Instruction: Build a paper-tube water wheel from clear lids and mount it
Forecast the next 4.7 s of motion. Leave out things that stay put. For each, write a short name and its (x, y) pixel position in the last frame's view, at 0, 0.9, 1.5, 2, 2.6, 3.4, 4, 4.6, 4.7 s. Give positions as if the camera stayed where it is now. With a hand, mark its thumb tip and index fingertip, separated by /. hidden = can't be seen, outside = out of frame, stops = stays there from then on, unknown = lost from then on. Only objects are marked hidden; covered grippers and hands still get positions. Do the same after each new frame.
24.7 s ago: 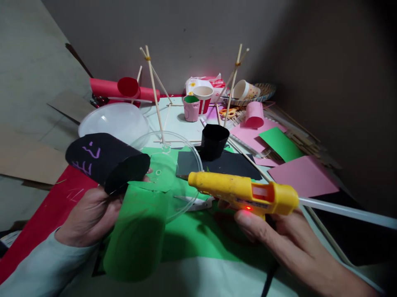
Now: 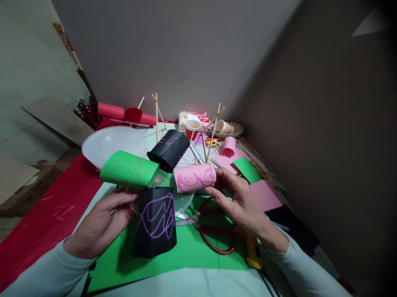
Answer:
clear plastic lid with green and black paper tubes: (163, 181) (157, 176) (166, 188) (162, 194) (172, 194) (170, 193) (168, 190) (163, 181) (157, 175)
black paper tube with purple looping drawing: (156, 221) (169, 199) (162, 232) (139, 241) (166, 248) (171, 243) (170, 235) (165, 218) (164, 210)
pink paper tube with green end and purple drawing: (194, 177) (192, 168) (194, 182) (209, 179) (209, 180) (202, 184) (200, 183) (189, 172) (185, 166)
left hand: (144, 195)/(142, 181) (148, 195)/(150, 183) (159, 217)/(151, 184) (134, 199)/(139, 194) (146, 211)/(145, 206) (160, 209)/(158, 181) (157, 205)/(159, 182) (152, 196)/(151, 174) (148, 191)/(146, 173)
right hand: (204, 188)/(205, 182) (204, 208)/(200, 183) (210, 185)/(211, 181) (219, 179)/(224, 177) (219, 175)/(222, 183) (209, 181)/(213, 188) (208, 179)/(212, 188) (224, 175)/(223, 173) (220, 179)/(219, 177)

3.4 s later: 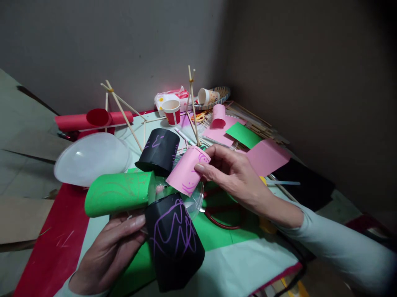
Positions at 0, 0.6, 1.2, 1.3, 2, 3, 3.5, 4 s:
clear plastic lid with green and black paper tubes: (160, 190) (158, 187) (149, 179) (140, 175) (140, 173) (161, 187) (161, 186) (157, 181)
black paper tube with purple looping drawing: (174, 240) (173, 231) (162, 216) (159, 208) (163, 206) (182, 230) (180, 227) (172, 215)
pink paper tube with green end and purple drawing: (188, 171) (187, 169) (176, 161) (169, 156) (166, 152) (185, 162) (184, 162) (178, 160)
left hand: (147, 213)/(147, 180) (147, 207)/(148, 181) (137, 201)/(135, 177) (132, 197)/(129, 177) (129, 198)/(125, 176) (150, 209)/(157, 189) (153, 207)/(156, 183) (143, 206)/(137, 185)
right hand: (194, 164)/(203, 170) (193, 163)/(203, 170) (209, 153)/(210, 150) (206, 158)/(206, 156) (193, 183)/(193, 175) (193, 187)/(187, 169) (192, 186)/(186, 170) (192, 190)/(187, 163)

